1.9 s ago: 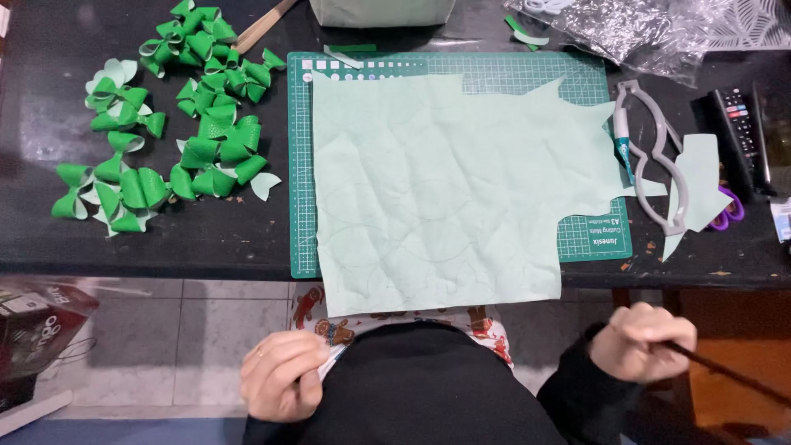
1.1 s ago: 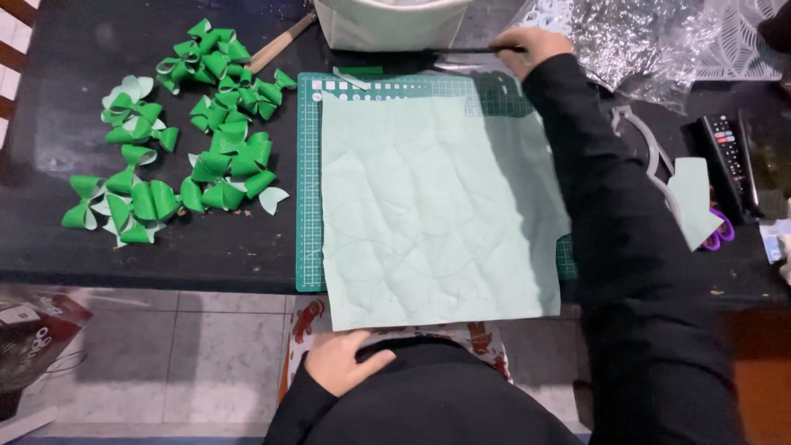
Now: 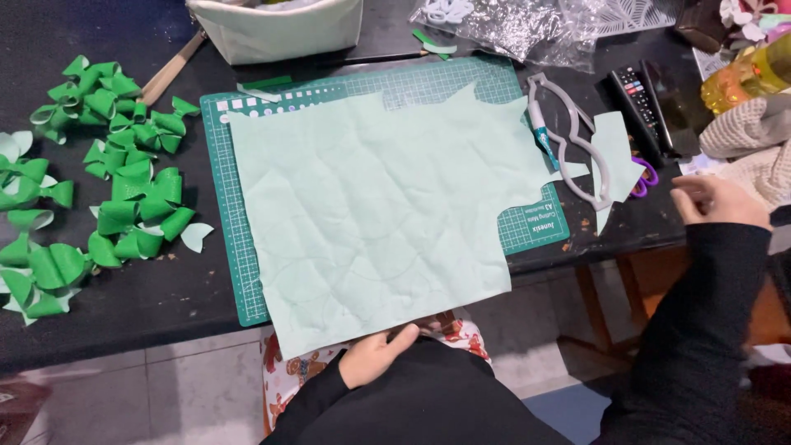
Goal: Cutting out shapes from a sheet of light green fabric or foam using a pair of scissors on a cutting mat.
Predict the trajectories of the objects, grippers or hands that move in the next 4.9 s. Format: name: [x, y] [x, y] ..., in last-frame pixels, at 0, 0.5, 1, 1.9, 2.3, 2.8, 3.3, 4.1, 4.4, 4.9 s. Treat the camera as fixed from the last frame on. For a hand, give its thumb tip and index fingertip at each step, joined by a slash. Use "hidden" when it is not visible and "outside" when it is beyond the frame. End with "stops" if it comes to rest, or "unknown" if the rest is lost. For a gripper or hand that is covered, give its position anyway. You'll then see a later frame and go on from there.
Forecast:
light green fabric sheet: [381, 213] [380, 215] [365, 217] [376, 223] [373, 222] [374, 217] [378, 211] [387, 214] stops
purple-handled scissors: [638, 174] [638, 180] [743, 221] [524, 244] [525, 236] [530, 279] [520, 353] [503, 340] stops
left hand: [417, 329]/[433, 322] [395, 310]/[422, 313] [376, 314]/[407, 319] [379, 321]/[399, 334] [462, 323]/[477, 316] [478, 311]/[480, 307] stops
right hand: [671, 192]/[676, 183] [637, 192]/[654, 155] [694, 248]/[720, 239] [490, 270]/[509, 256] [487, 260]/[509, 245] [492, 304]/[512, 290] [523, 400]/[520, 385] [498, 384]/[499, 369] stops

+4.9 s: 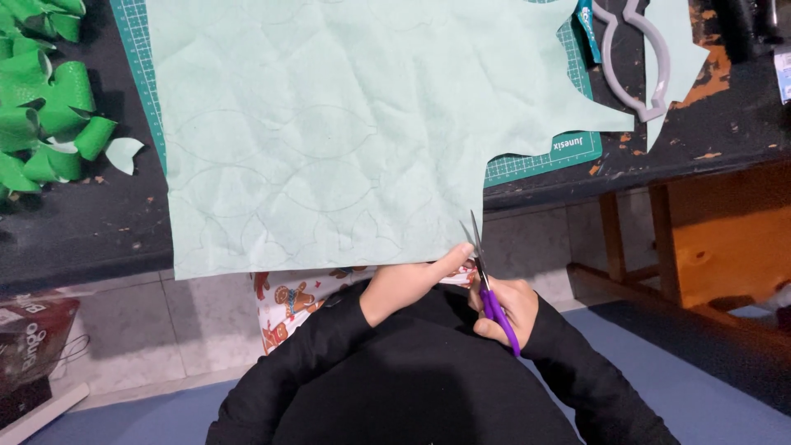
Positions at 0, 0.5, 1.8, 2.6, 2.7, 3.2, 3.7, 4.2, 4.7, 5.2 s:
light green fabric sheet: [334, 119] [342, 120] [344, 115] [343, 115] [344, 119] [345, 122] [348, 125] [348, 129] [352, 134] [351, 137]
purple-handled scissors: [486, 284] [484, 280] [485, 280] [486, 281] [488, 279] [490, 282] [491, 276] [497, 278] stops
left hand: [465, 253]/[462, 244] [475, 256]/[475, 247] [471, 252]/[474, 248] [462, 246]/[459, 246] [463, 250]/[459, 240] [460, 254]/[456, 235] [459, 260]/[455, 232] [457, 263]/[451, 232] [458, 268]/[455, 239] [456, 272]/[451, 246]
right hand: [474, 328]/[484, 311] [472, 326]/[473, 305] [470, 320]/[473, 311] [472, 324]/[478, 312] [477, 322]/[477, 309] [482, 325]/[487, 313] [490, 321]/[490, 311] [497, 325]/[506, 316] [505, 319]/[508, 309] [509, 321]/[521, 310]

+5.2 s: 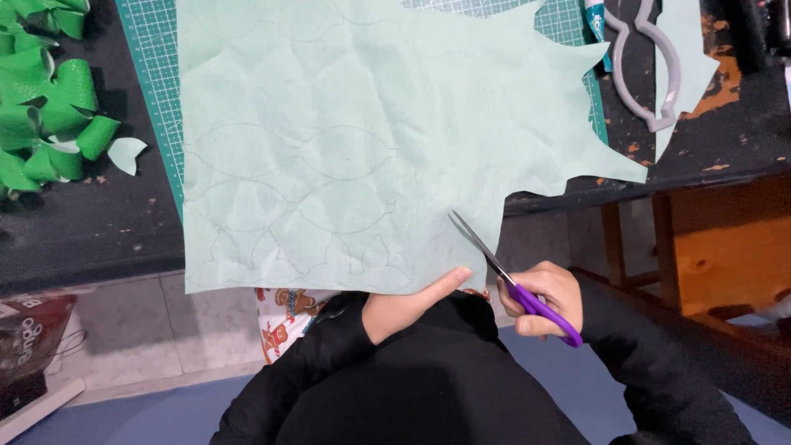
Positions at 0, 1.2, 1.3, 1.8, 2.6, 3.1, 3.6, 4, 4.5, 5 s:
light green fabric sheet: [358, 137] [360, 143] [359, 144] [360, 142] [355, 147] [358, 155] [362, 155] [366, 166] [370, 174] [378, 158]
purple-handled scissors: [507, 279] [502, 264] [501, 264] [506, 260] [498, 261] [489, 264] [491, 262] [490, 261] [491, 257] [500, 236]
left hand: [463, 278]/[459, 250] [453, 275]/[444, 249] [452, 276]/[444, 251] [438, 281]/[434, 255] [432, 277]/[429, 253] [442, 279]/[440, 252] [425, 280]/[421, 254] [433, 285]/[430, 258] [427, 343]/[447, 288] [405, 90]/[396, 5]
right hand: [516, 328]/[527, 315] [523, 311]/[529, 295] [522, 312]/[529, 294] [521, 305]/[536, 293] [502, 303]/[515, 299] [466, 305]/[472, 306] [467, 306]/[461, 286] [460, 299]/[458, 299] [454, 285]/[454, 267] [474, 268]/[466, 266]

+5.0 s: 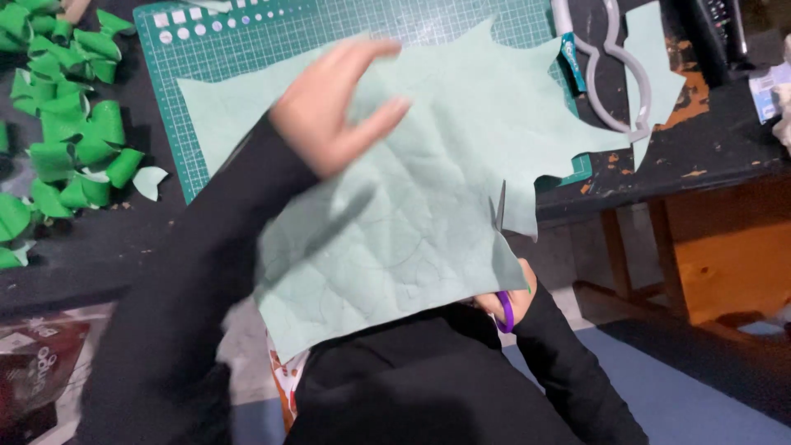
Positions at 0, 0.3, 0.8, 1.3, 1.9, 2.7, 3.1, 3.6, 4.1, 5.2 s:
light green fabric sheet: [381, 185] [388, 185] [411, 168] [425, 163] [425, 163] [425, 164] [424, 164] [424, 165] [423, 165] [413, 172]
purple-handled scissors: [501, 253] [502, 250] [514, 242] [515, 233] [520, 234] [519, 235] [521, 229] [525, 224] [529, 225] [514, 260]
left hand: [403, 126]/[392, 55] [454, 98]/[414, 10] [418, 84]/[432, 21] [410, 79]/outside [410, 79]/outside [406, 78]/outside [407, 78]/outside [407, 84]/outside [407, 86]/[409, 3] [469, 90]/[476, 16]
right hand: [477, 285]/[470, 283] [476, 283]/[474, 273] [478, 280]/[476, 240] [479, 258]/[475, 229] [494, 269]/[491, 242] [490, 267]/[477, 258] [498, 251]/[478, 234] [506, 241]/[490, 218] [511, 262]/[509, 232] [479, 293]/[478, 301]

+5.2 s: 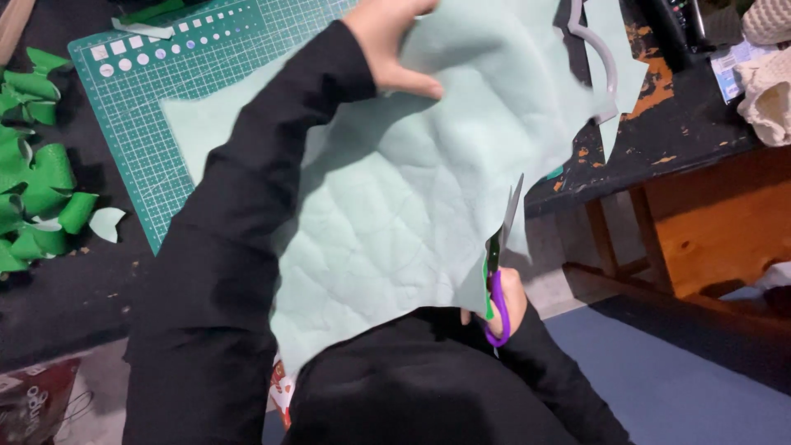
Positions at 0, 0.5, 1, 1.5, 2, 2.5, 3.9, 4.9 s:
light green fabric sheet: [389, 179] [363, 178] [359, 200] [353, 212] [356, 212] [358, 214] [343, 218] [339, 219]
purple-handled scissors: [499, 257] [487, 264] [480, 273] [479, 277] [485, 278] [486, 277] [479, 277] [473, 277]
left hand: [438, 91]/[438, 14] [403, 357]/[449, 241] [377, 313]/[428, 291] [374, 323]/[429, 299] [377, 324]/[429, 300] [383, 324]/[429, 303] [378, 332]/[411, 315] [381, 335]/[402, 319]
right hand: [467, 293]/[467, 300] [451, 297]/[442, 297] [446, 297]/[437, 295] [451, 295]/[442, 283] [459, 299]/[449, 290] [466, 292]/[453, 283] [462, 319]/[469, 313] [459, 318]/[466, 313]

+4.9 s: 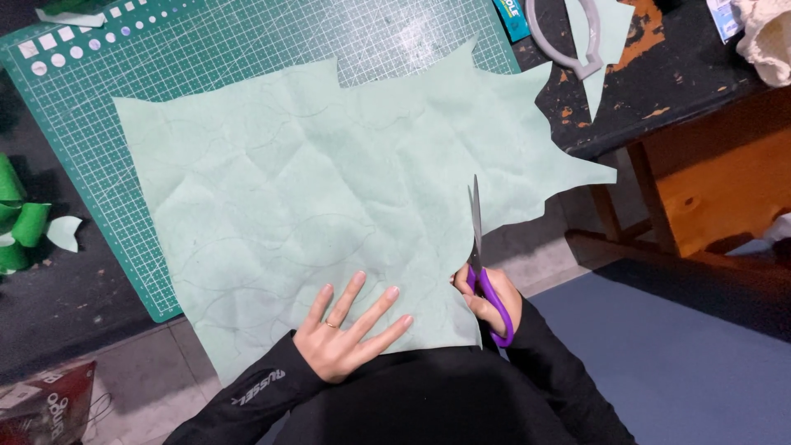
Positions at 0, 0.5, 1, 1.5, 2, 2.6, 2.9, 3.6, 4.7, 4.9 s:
light green fabric sheet: [334, 211] [335, 209] [340, 207] [338, 192] [325, 148] [318, 154] [327, 157] [324, 159] [348, 140] [352, 141]
purple-handled scissors: [477, 260] [478, 260] [481, 260] [487, 268] [467, 283] [463, 287] [464, 289] [462, 286] [525, 321] [507, 316]
left hand: [388, 328]/[409, 311] [390, 326]/[411, 310] [388, 328]/[413, 310] [354, 318]/[380, 297] [275, 306]/[270, 301] [432, 252]/[440, 276] [434, 257]/[448, 268] [436, 259]/[450, 269] [425, 251]/[428, 276] [401, 273]/[409, 277]
right hand: [467, 304]/[473, 297] [459, 291]/[465, 294] [458, 287]/[464, 293] [473, 303]/[487, 308] [461, 324]/[471, 319] [455, 325]/[463, 322] [463, 333]/[459, 321] [461, 332]/[459, 320] [527, 363]/[533, 338] [528, 358]/[535, 336]

